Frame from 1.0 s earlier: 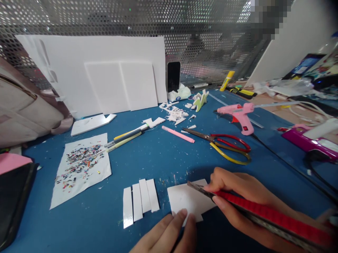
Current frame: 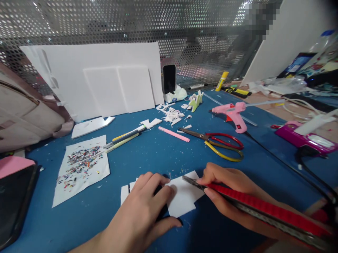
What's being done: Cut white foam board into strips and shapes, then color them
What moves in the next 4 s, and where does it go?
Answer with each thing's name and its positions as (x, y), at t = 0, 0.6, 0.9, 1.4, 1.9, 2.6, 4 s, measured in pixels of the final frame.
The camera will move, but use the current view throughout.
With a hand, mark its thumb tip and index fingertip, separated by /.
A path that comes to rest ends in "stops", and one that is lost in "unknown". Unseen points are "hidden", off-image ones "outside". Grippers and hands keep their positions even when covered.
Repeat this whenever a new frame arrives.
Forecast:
red utility knife: (259, 207) (254, 222) (252, 228) (250, 242) outside outside (286, 222)
small white foam board piece: (182, 195) (181, 195) (182, 195) (183, 196) (184, 197) (184, 196) (188, 206)
left hand: (183, 223)/(176, 197) (183, 223)/(176, 198) (184, 222)/(175, 200) (182, 221)/(177, 199) (181, 221)/(177, 201) (180, 219)/(177, 201) (174, 224)/(178, 191)
right hand: (204, 189)/(206, 191) (205, 191)/(206, 197) (207, 195)/(209, 203) (207, 203)/(210, 211) (206, 211)/(214, 230) (205, 216)/(209, 235) (232, 185)/(228, 187)

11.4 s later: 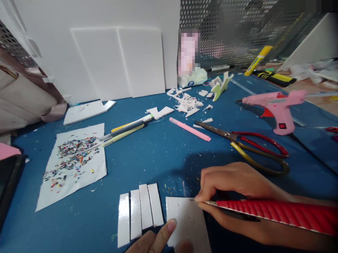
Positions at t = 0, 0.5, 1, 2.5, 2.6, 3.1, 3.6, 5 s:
red utility knife: (272, 212) (296, 203) (302, 204) (288, 217) (288, 217) (301, 220) (327, 208) (324, 211)
small white foam board piece: hidden (193, 231) (193, 228) (194, 226) (195, 225) (194, 227) (192, 229) (188, 220)
right hand: (201, 202)/(209, 209) (196, 198)/(198, 199) (202, 191)/(205, 196) (209, 193)/(215, 199) (209, 194)/(215, 200) (212, 197)/(217, 205) (210, 197)/(213, 197) (213, 194)/(220, 197)

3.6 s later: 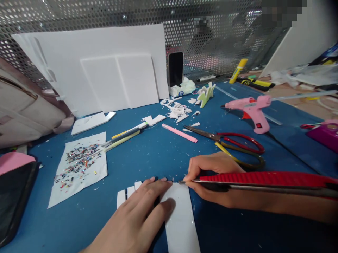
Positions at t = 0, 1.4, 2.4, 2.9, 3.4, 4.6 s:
red utility knife: (264, 182) (262, 184) (253, 176) (246, 193) (238, 193) (246, 186)
small white foam board piece: (178, 216) (174, 207) (174, 202) stops
right hand: (189, 185)/(191, 185) (192, 183)/(197, 184) (185, 178)/(187, 177) (191, 182)/(198, 188) (193, 181)/(201, 187) (198, 181)/(208, 186)

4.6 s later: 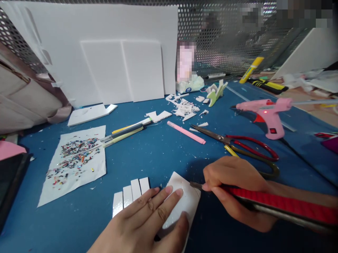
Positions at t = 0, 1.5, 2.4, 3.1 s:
red utility knife: (275, 204) (278, 180) (290, 177) (285, 178)
left hand: (174, 244)/(184, 219) (171, 237)/(181, 217) (158, 221)/(177, 203) (140, 208)/(166, 187)
right hand: (211, 189)/(223, 197) (200, 184)/(201, 186) (205, 178)/(207, 181) (205, 180)/(203, 183)

